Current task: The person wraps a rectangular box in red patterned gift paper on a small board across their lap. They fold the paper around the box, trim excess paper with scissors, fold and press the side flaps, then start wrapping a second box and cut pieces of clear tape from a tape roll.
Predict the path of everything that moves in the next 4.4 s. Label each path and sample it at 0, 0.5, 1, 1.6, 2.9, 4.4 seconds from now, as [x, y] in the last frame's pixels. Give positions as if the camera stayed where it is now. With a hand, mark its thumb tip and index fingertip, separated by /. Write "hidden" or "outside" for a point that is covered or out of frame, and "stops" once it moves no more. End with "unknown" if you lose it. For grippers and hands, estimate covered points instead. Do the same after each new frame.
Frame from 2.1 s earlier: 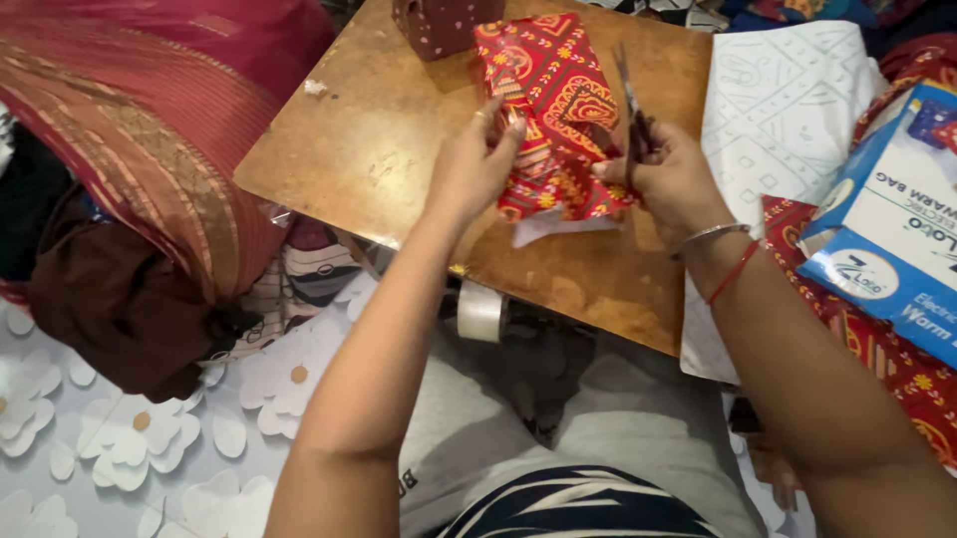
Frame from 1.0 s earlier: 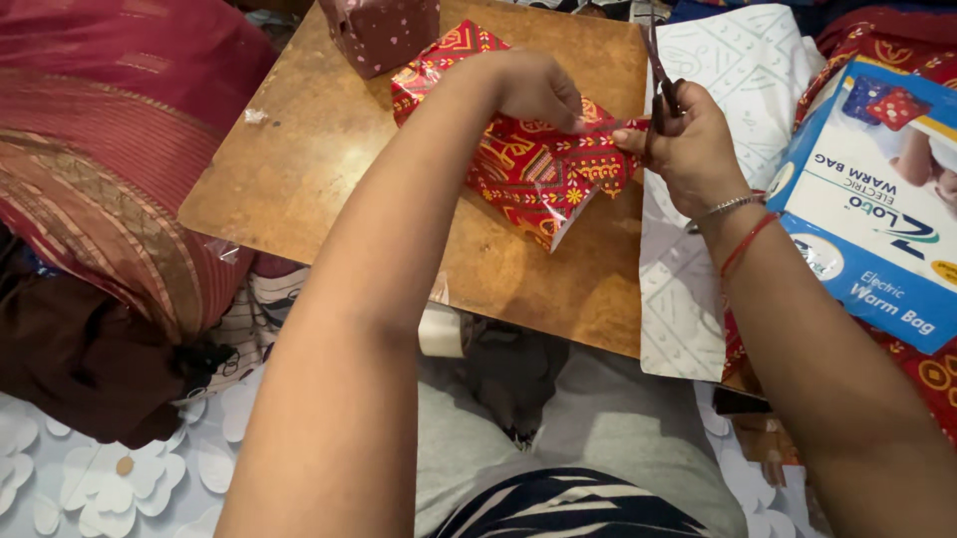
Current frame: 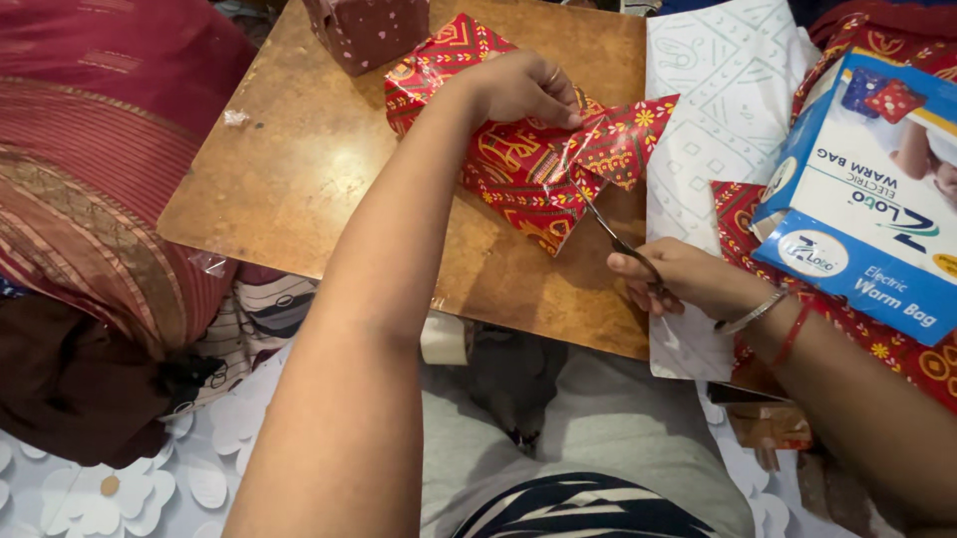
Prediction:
box wrapped in red patterned paper: [501, 142] [481, 156] [496, 155] [505, 158] [521, 188] [506, 192]
black-handled scissors: [615, 239] [598, 234] [600, 225] [599, 235] [611, 239] [591, 219]
left hand: [580, 129]/[577, 122] [563, 131]/[562, 117] [565, 135]/[562, 129] [573, 135]/[567, 129] [588, 150]/[576, 149] [583, 156]/[568, 150]
right hand: [615, 256]/[649, 295] [594, 249]/[623, 289] [593, 238]/[622, 276] [591, 253]/[624, 284] [601, 254]/[634, 286] [576, 221]/[611, 262]

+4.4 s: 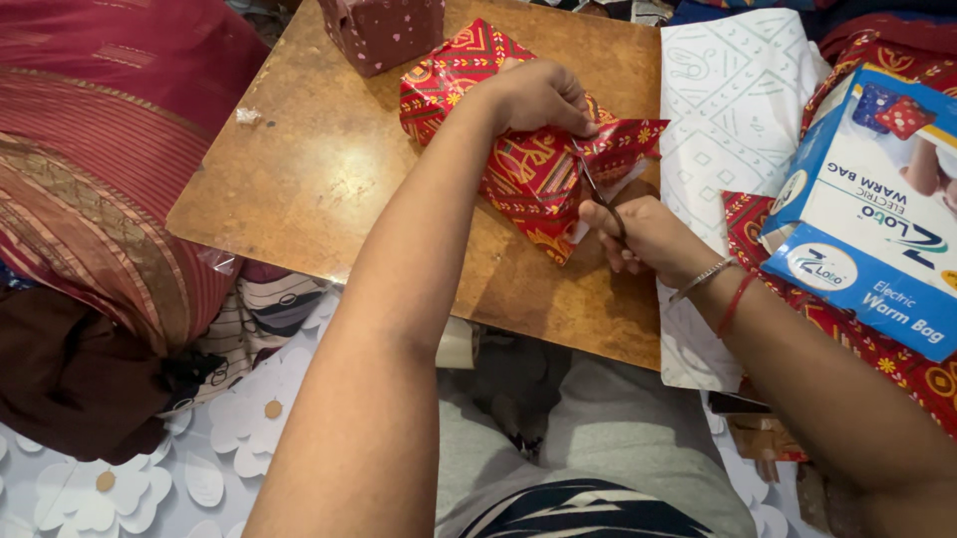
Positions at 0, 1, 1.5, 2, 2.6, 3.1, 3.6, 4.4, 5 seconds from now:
box wrapped in red patterned paper: [511, 145] [544, 213] [628, 336] [628, 336] [643, 198] [583, 210] [554, 236] [519, 211] [509, 213]
black-handled scissors: [601, 200] [620, 229] [718, 260] hidden hidden [718, 243] stops
triangular red paper scrap: [621, 146] [626, 143] [633, 105] [647, 219] [760, 156] stops
left hand: [595, 134]/[578, 129] [627, 155]/[623, 147] [662, 151]/[658, 147] [651, 258]/[628, 234] [582, 213]/[587, 160] [491, 208]/[502, 170] [459, 234]/[491, 200] [482, 236]/[482, 225] [499, 239]/[494, 226]
right hand: [585, 204]/[620, 250] [609, 258]/[642, 296] [759, 280]/[771, 250] [706, 251]/[707, 228] [670, 191]/[665, 127] [596, 260]/[580, 205] [614, 218]/[583, 192] [541, 232]/[529, 221] [507, 243]/[515, 230]

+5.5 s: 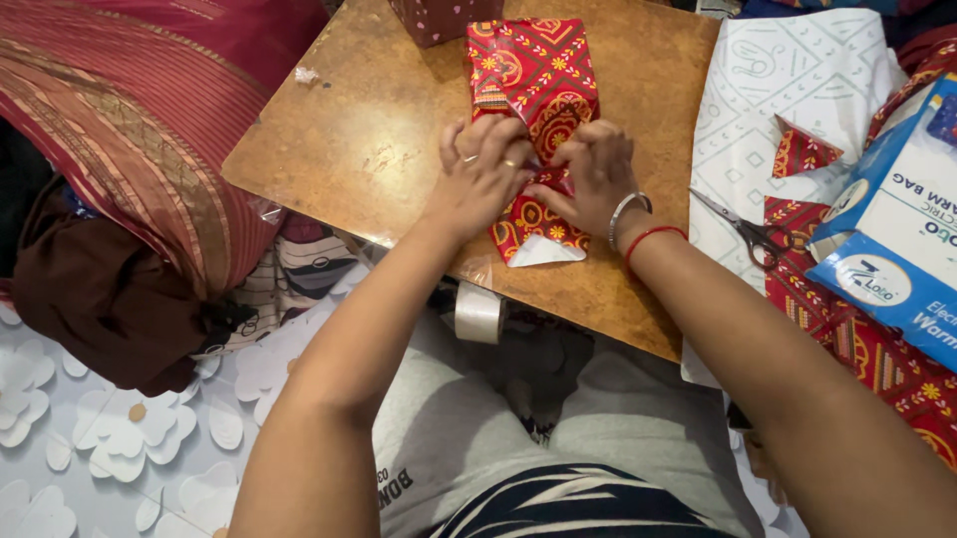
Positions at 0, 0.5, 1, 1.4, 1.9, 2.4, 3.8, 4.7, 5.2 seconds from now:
left hand: [524, 176]/[525, 145] [513, 212]/[525, 175] [523, 224]/[513, 217] [499, 197]/[518, 179] [521, 219]/[526, 198] [522, 233]/[511, 226] [486, 157]/[468, 158] [479, 152]/[459, 158] [483, 150]/[462, 150]
right hand: [529, 195]/[555, 161] [574, 155]/[588, 125] [560, 175]/[622, 122] [580, 176]/[593, 172] [582, 183]/[582, 176] [535, 220]/[532, 162] [534, 210]/[524, 184] [534, 207]/[525, 188] [523, 227]/[524, 179]

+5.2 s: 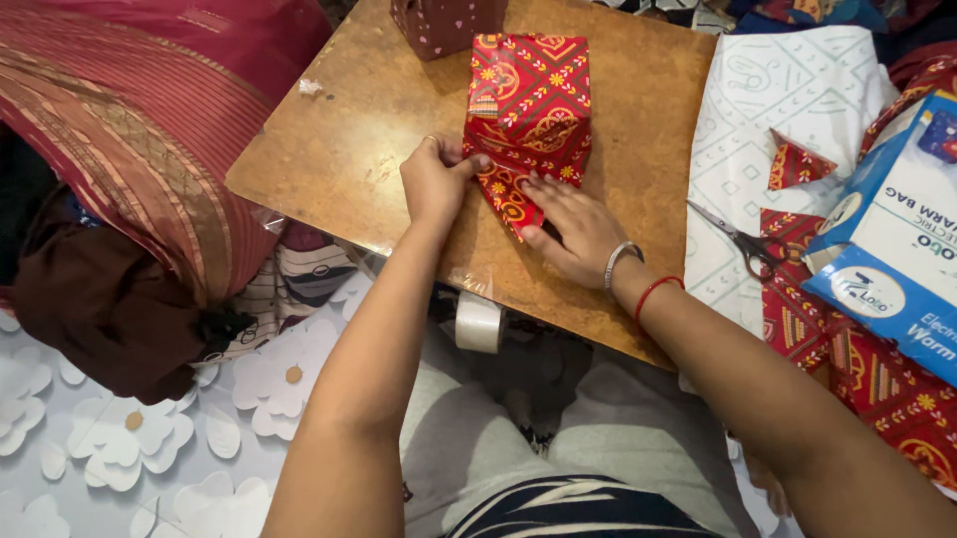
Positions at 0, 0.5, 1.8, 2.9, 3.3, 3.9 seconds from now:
left hand: [485, 158]/[463, 157] [478, 154]/[462, 156] [483, 151]/[460, 151] [320, 179]/[272, 174] [258, 179]/[274, 188] [254, 191]/[260, 195]
right hand: [526, 235]/[526, 187] [546, 250]/[519, 191] [521, 145]/[606, 76] [518, 151]/[608, 83] [514, 151]/[602, 82] [513, 152]/[596, 89]

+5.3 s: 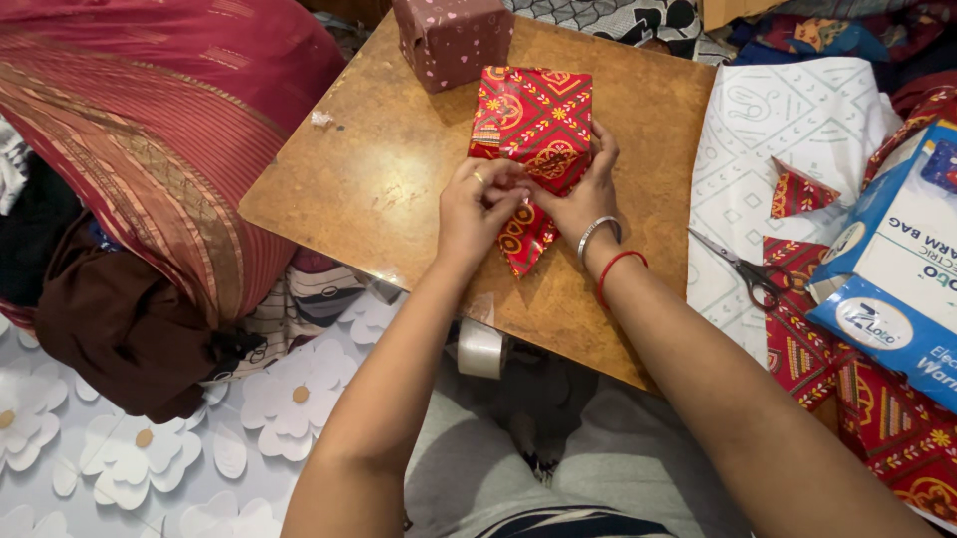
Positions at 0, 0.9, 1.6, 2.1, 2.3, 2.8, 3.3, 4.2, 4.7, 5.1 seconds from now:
piece of clear tape: [525, 196] [509, 195] [517, 198] [523, 195] [523, 193] [521, 189] [519, 192] [516, 181] [518, 177] [521, 186]
left hand: [522, 193]/[517, 168] [503, 196]/[496, 175] [513, 202]/[508, 184] [517, 201]/[513, 185] [517, 199]/[512, 181] [513, 195]/[508, 181] [510, 200]/[509, 185] [495, 209]/[499, 195] [503, 204]/[504, 191] [518, 200]/[511, 181]
right hand: [523, 184]/[594, 122] [512, 194]/[587, 119] [521, 194]/[532, 165] [529, 185]/[540, 169] [528, 185]/[540, 174] [531, 185]/[541, 178] [534, 189]/[539, 184] [530, 183]/[540, 172] [535, 170]/[551, 163] [529, 170]/[568, 148]

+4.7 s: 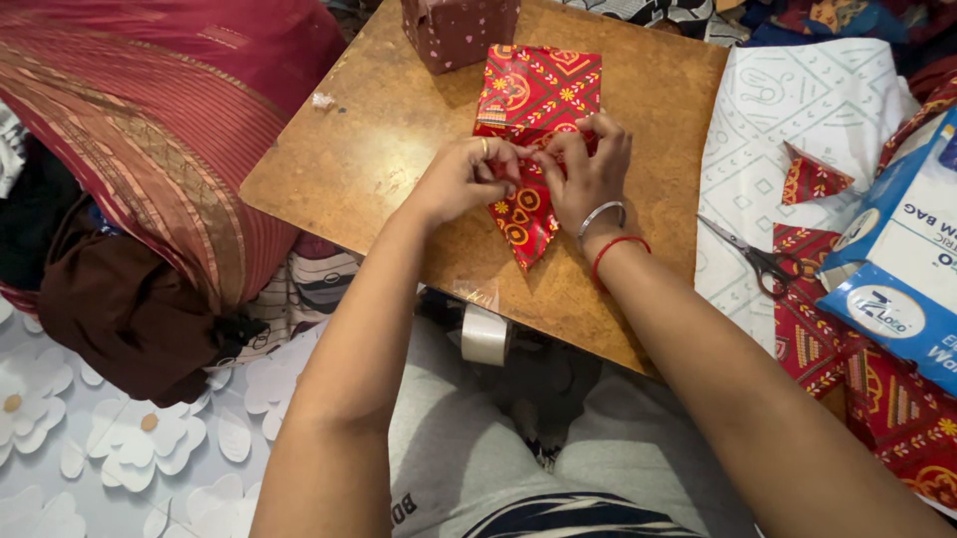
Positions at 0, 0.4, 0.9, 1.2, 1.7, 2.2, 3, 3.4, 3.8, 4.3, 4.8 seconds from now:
left hand: [509, 188]/[510, 175] [523, 185]/[517, 165] [529, 174]/[518, 149] [530, 176]/[518, 153] [510, 164]/[507, 149] [525, 164]/[515, 144] [528, 164]/[518, 141] [528, 160]/[520, 137] [525, 161]/[515, 132] [525, 155]/[479, 115] [519, 147]/[470, 101]
right hand: [541, 154]/[558, 148] [535, 154]/[575, 132] [537, 152]/[577, 131] [539, 153]/[580, 131] [536, 154]/[579, 132] [538, 153]/[579, 132] [548, 148]/[580, 131] [546, 151]/[583, 130] [543, 152]/[578, 132] [542, 155]/[574, 136] [528, 169]/[573, 141]

